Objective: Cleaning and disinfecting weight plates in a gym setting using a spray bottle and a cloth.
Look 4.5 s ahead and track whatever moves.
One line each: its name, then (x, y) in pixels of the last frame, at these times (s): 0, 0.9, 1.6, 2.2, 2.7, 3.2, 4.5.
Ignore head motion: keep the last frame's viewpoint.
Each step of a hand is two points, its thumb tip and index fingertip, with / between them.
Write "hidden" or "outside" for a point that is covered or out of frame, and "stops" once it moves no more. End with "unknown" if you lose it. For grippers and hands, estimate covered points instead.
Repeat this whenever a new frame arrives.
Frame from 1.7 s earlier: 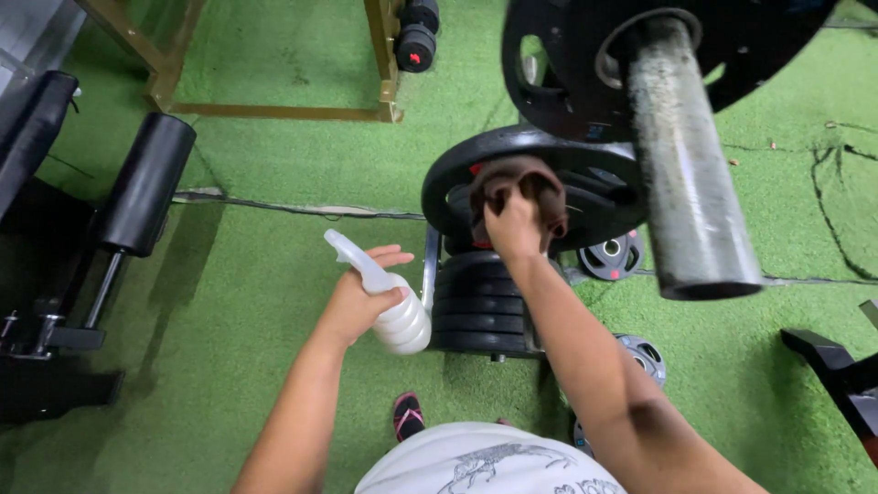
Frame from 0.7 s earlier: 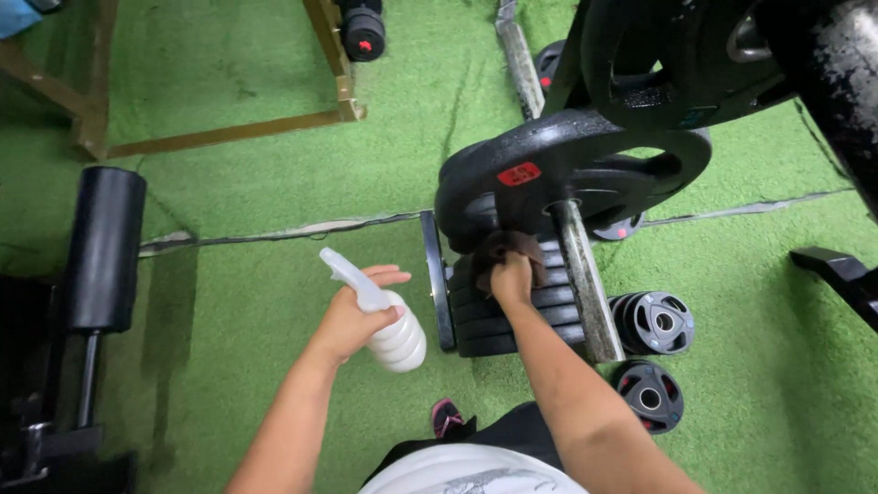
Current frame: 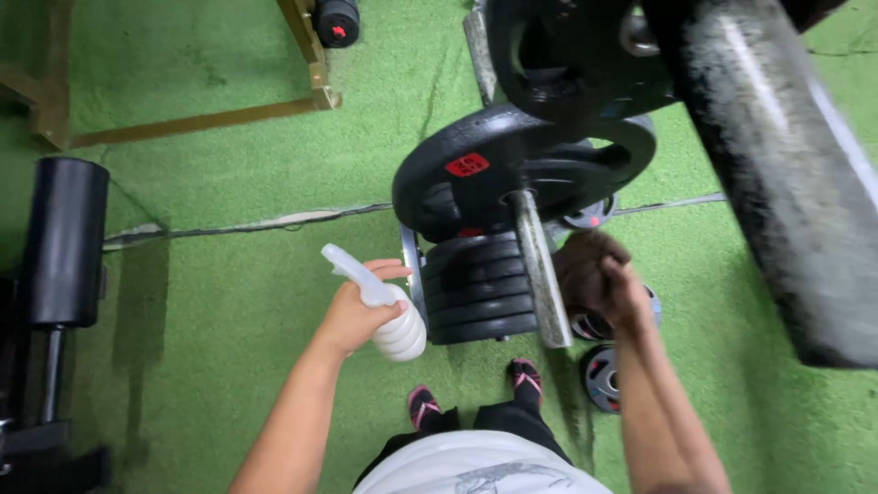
white spray bottle: (388, 313) (500, 315) (511, 245) (519, 197) (514, 206) (505, 208) (538, 193)
brown cloth: (587, 272) (519, 227) (615, 146) (561, 199) (540, 204) outside (727, 69)
left hand: (402, 310)/(408, 276) (513, 308)/(507, 285) (526, 182)/(511, 145) (533, 188)/(504, 139) (526, 195)/(490, 138) (514, 187)/(473, 106) (548, 162)/outside
right hand: (606, 255)/(597, 242) (506, 230)/(524, 215) (573, 164)/(617, 117) (565, 186)/(590, 162) (553, 191)/(555, 175) outside (595, 135)/(617, 83)

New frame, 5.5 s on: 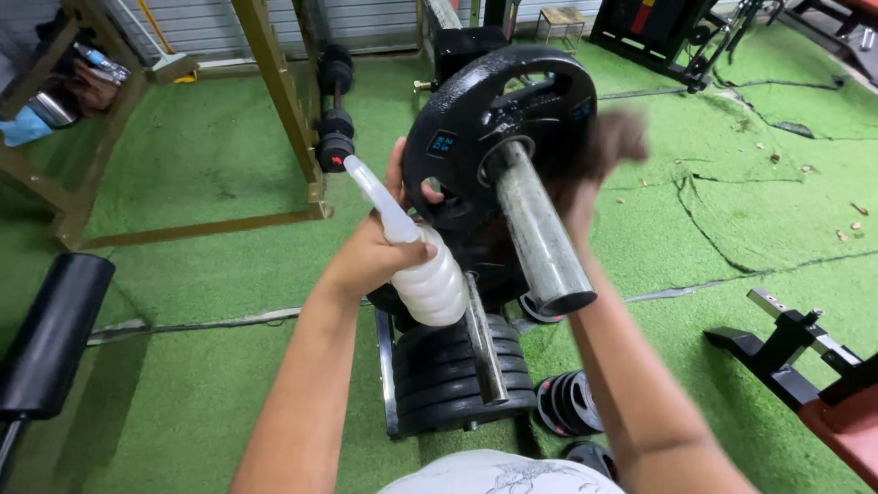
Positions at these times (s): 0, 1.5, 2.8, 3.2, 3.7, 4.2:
white spray bottle: (420, 261) (418, 268) (417, 258) (408, 254) (414, 262) (426, 312)
brown cloth: (606, 144) (527, 71) (579, 146) (495, 111) (580, 99) (620, 135)
black 2.5 kg weight plate with blue labels: (502, 144) (482, 163) (498, 150) (500, 170) (500, 162) (511, 194)
left hand: (430, 257)/(402, 141) (433, 248)/(394, 134) (433, 241)/(405, 128) (433, 239)/(426, 168) (434, 251)/(403, 134) (443, 300)/(420, 180)
right hand: (545, 173)/(549, 138) (511, 128)/(513, 65) (561, 169)/(555, 152) (461, 167)/(455, 123) (565, 113)/(586, 77) (581, 164)/(630, 124)

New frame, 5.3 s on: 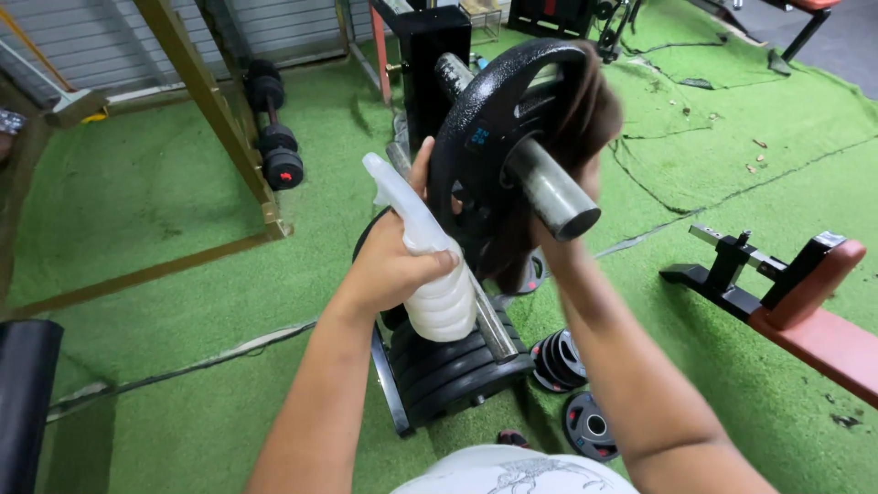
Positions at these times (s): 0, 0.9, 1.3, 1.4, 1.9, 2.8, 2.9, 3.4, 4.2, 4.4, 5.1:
white spray bottle: (432, 268) (427, 262) (446, 258) (447, 260) (451, 254) (436, 266) (442, 273) (490, 328) (451, 267) (451, 289) (444, 277)
brown cloth: (583, 123) (589, 105) (521, 86) (525, 114) (612, 167) (580, 109) (594, 111) (726, 184) (651, 135) (623, 172) (555, 206)
black 2.5 kg weight plate with blue labels: (513, 151) (493, 142) (522, 120) (522, 116) (528, 123) (505, 150) (519, 163) (600, 209) (563, 170) (548, 186) (501, 166)
left hand: (452, 262)/(428, 141) (444, 250)/(398, 146) (460, 245)/(410, 140) (461, 246)/(410, 142) (464, 234)/(412, 129) (454, 245)/(433, 133) (460, 254)/(439, 141) (503, 289)/(488, 243) (478, 265)/(470, 204) (483, 284)/(478, 234) (468, 280)/(464, 247)
right hand: (540, 162)/(568, 128) (532, 136)/(578, 95) (526, 178)/(514, 104) (517, 197)/(520, 128) (616, 135)/(603, 118) (612, 83)/(605, 60) (629, 97)/(606, 77) (716, 170)/(734, 131) (623, 191)/(649, 119) (649, 197)/(618, 157) (537, 220)/(561, 162)

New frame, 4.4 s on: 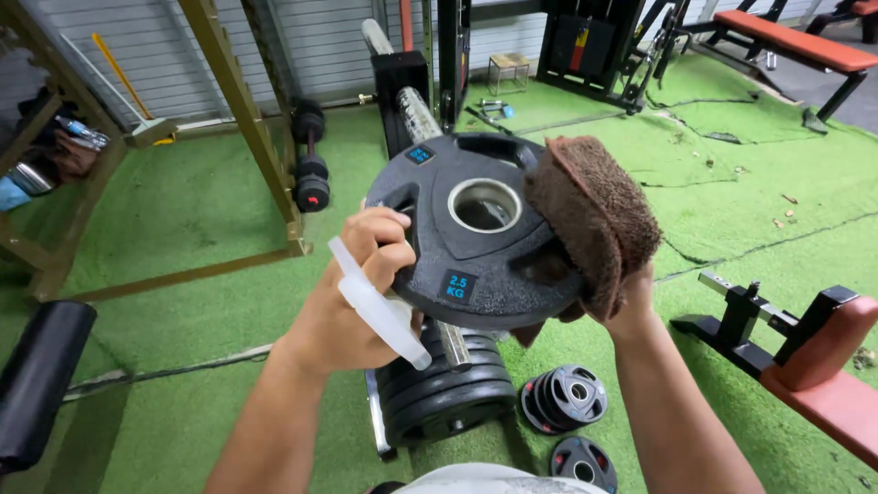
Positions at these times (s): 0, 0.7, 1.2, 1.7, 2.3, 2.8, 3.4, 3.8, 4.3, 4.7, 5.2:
white spray bottle: (384, 313) (402, 306) (371, 294) (410, 312) (413, 301) (410, 305) (457, 300) (480, 308) (469, 300) (481, 310) (467, 300)
brown cloth: (593, 220) (530, 250) (578, 292) (507, 159) (561, 153) (465, 144) (568, 260) (624, 112) (554, 255) (590, 122) (613, 301)
black 2.5 kg weight plate with blue labels: (483, 222) (458, 204) (466, 191) (480, 198) (494, 205) (449, 202) (510, 185) (532, 187) (522, 184) (521, 187) (520, 178)
left hand: (422, 312)/(410, 261) (427, 312)/(424, 279) (385, 285)/(342, 192) (428, 317)/(454, 275) (436, 303)/(451, 277) (427, 309)/(433, 286) (470, 294)/(467, 272) (485, 301)/(483, 278) (475, 295)/(476, 271) (483, 301)/(485, 276) (470, 288)/(477, 264)
right hand: (616, 246)/(590, 206) (512, 262)/(538, 208) (601, 253)/(571, 239) (449, 207)/(485, 154) (575, 110)/(556, 94) (469, 131)/(452, 100) (572, 222)/(583, 209) (601, 140)/(642, 54) (528, 265)/(538, 231) (559, 168)/(580, 110) (604, 265)/(596, 236)

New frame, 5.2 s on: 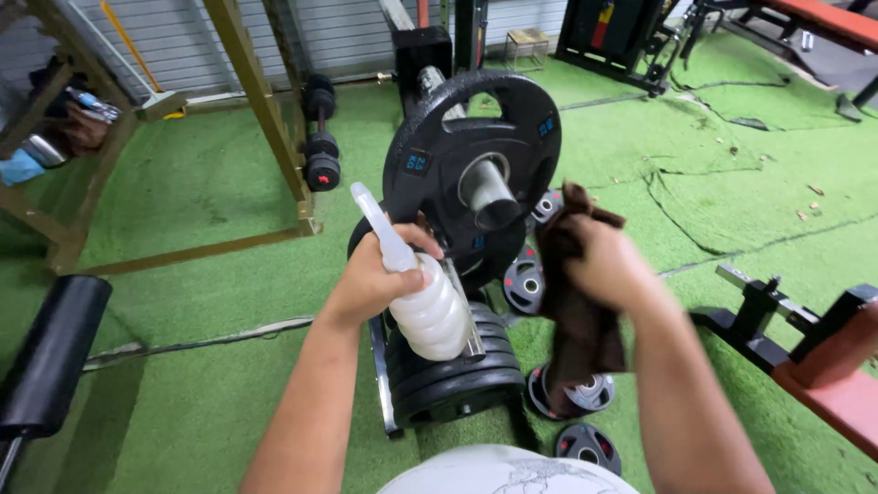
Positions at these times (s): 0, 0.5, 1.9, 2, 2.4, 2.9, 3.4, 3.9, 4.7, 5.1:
white spray bottle: (420, 292) (426, 301) (381, 309) (381, 312) (372, 306) (420, 305) (417, 295) (417, 284) (408, 289) (400, 262)
brown cloth: (579, 295) (532, 124) (468, 204) (474, 184) (467, 271) (566, 116) (447, 130) (547, 144) (546, 190) (479, 282)
black 2.5 kg weight plate with blue labels: (475, 172) (477, 183) (504, 176) (505, 176) (493, 180) (482, 175) (496, 171) (471, 175) stops
left hand: (422, 282)/(433, 257) (433, 287)/(442, 264) (394, 309)/(398, 257) (392, 313)/(397, 261) (380, 302)/(383, 276) (433, 311)/(431, 289) (425, 301)/(428, 262) (411, 291)/(410, 271) (407, 290)/(405, 269) (403, 253)/(414, 214)
right hand: (572, 259)/(567, 229) (543, 164)/(556, 107) (429, 254)/(418, 229) (427, 244)/(420, 219) (437, 283)/(437, 242) (544, 144)/(542, 113) (445, 216)/(411, 193) (526, 166)/(523, 143) (511, 220)/(516, 175) (474, 290)/(457, 268)

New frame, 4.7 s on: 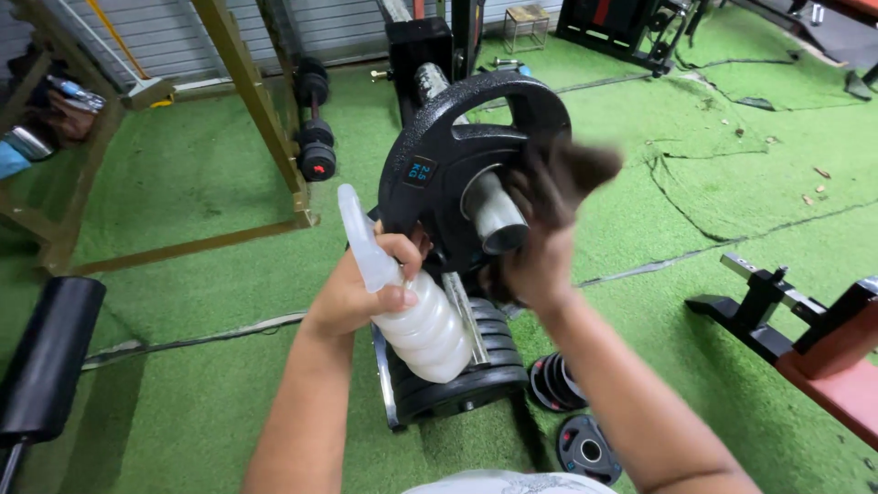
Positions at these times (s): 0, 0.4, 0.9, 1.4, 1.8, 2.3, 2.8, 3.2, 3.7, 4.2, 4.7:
white spray bottle: (409, 310) (399, 278) (385, 286) (379, 313) (394, 332) (438, 356) (483, 339) (485, 338) (495, 336) stops
brown cloth: (551, 192) (481, 283) (474, 182) (471, 238) (483, 337) (499, 346) (497, 341) (500, 341) (562, 394) (669, 445) (688, 476)
black 2.5 kg weight plate with blue labels: (476, 181) (473, 178) (444, 102) (435, 104) (435, 104) hidden hidden hidden hidden hidden hidden
left hand: (408, 303)/(405, 280) (402, 262)/(413, 220) (386, 257)/(369, 183) (411, 301)/(405, 282) (406, 341)/(411, 319) (442, 358)/(438, 339) (484, 355)/(483, 335) (493, 350)/(484, 328) (481, 373)/(460, 357) (535, 432)/(524, 424) (568, 444)/(558, 435)
right hand: (514, 223)/(520, 176) (475, 291)/(458, 269) (450, 166)/(462, 141) (470, 241)/(454, 230) (486, 355)/(475, 347) (478, 340)/(498, 318) (480, 331)/(503, 313) (484, 333)/(504, 319) (566, 394)/(566, 377) (682, 445)/(695, 421) (687, 470)/(709, 458)

